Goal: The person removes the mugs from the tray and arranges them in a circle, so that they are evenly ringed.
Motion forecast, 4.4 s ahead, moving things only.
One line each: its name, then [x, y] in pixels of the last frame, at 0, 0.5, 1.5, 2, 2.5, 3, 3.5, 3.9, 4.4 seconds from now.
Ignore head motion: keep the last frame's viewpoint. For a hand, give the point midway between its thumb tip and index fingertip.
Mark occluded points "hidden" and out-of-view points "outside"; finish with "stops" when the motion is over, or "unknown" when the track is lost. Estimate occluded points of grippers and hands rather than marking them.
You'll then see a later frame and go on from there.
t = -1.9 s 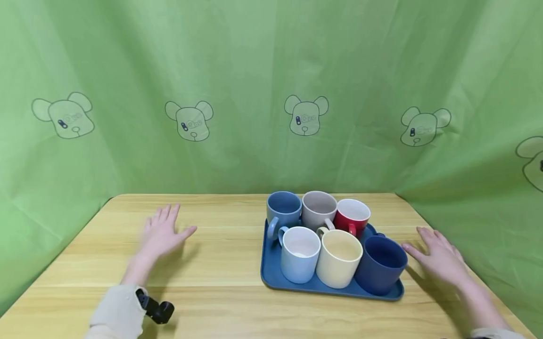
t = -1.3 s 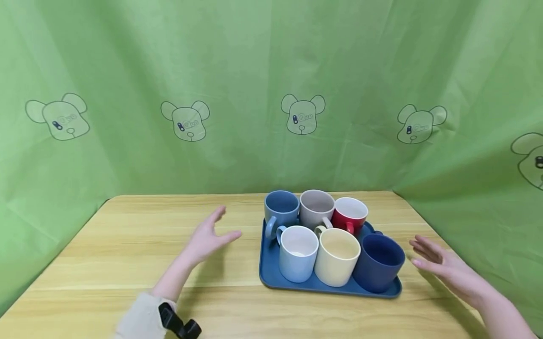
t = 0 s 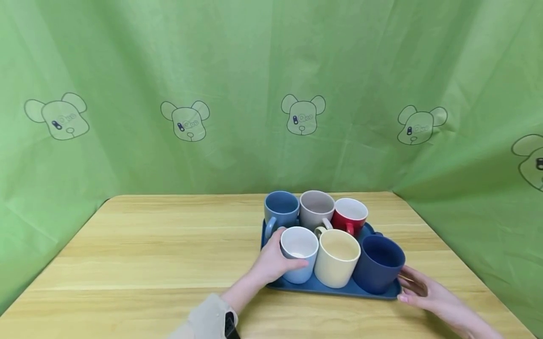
light blue mug with white interior: [299, 254] [299, 254] [275, 245] [225, 229] [200, 217] [195, 216] stops
left hand: [312, 244] [313, 244] [286, 234] [237, 218] [214, 208] [207, 206] [205, 207] [199, 205] [202, 200]

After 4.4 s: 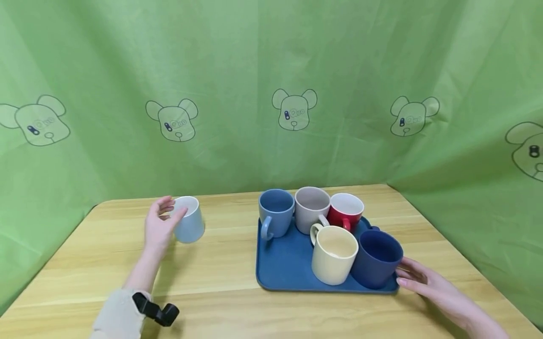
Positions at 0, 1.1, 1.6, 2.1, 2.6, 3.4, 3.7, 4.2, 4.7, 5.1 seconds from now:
cream yellow mug: [334, 255] [334, 255] [335, 256] [336, 256] [336, 255] [322, 257] [301, 256] [249, 252] [190, 243] [157, 238]
left hand: [193, 202] [324, 241] [339, 240] [347, 242] [350, 243] [333, 242] [311, 241] [260, 238] [203, 230] [170, 224]

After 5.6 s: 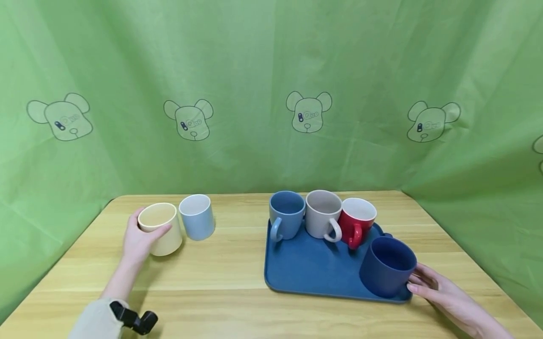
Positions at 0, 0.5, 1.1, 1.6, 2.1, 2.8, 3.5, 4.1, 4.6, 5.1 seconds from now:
left hand: [172, 216] [175, 215] [172, 216] [169, 219] [217, 217] [295, 224] [375, 249] [395, 253] [402, 254] [403, 256]

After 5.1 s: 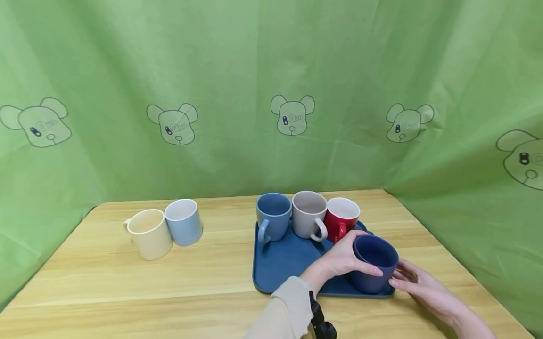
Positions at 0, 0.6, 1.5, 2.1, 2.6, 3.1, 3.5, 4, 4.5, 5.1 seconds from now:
navy blue mug: [372, 264] [369, 263] [331, 263] [271, 253] [232, 233] [224, 233] [222, 234] [221, 233] [217, 232] [209, 231]
left hand: [385, 251] [383, 250] [343, 247] [285, 238] [246, 220] [238, 219] [235, 222] [233, 224] [231, 224] [222, 224]

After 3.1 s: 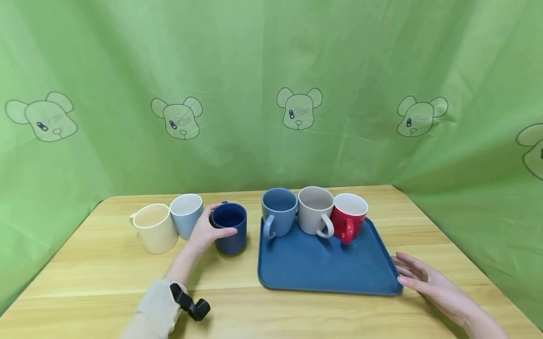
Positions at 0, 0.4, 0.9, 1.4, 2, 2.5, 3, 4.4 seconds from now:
navy blue mug: [229, 229] [227, 230] [226, 229] [222, 228] [214, 227] stops
left hand: [243, 216] [240, 218] [238, 220] [236, 220] [227, 220] [224, 221] [220, 214] [287, 221]

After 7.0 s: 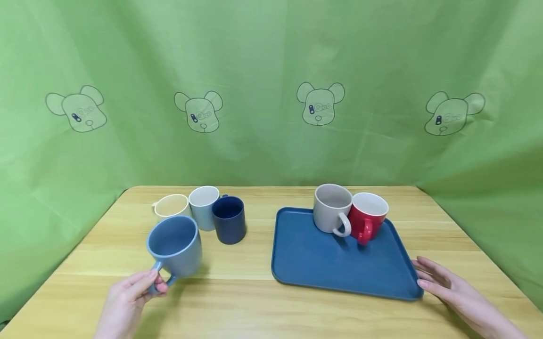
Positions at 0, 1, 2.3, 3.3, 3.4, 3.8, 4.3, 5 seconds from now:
steel blue mug: [176, 246] [165, 246] stops
gray mug: [332, 208] [332, 208] [332, 208] [332, 208] [332, 208] [332, 208] [333, 212] [307, 217]
left hand: [178, 272] [173, 264] [277, 228] [365, 227] [367, 228] [365, 224] [356, 227] [329, 237]

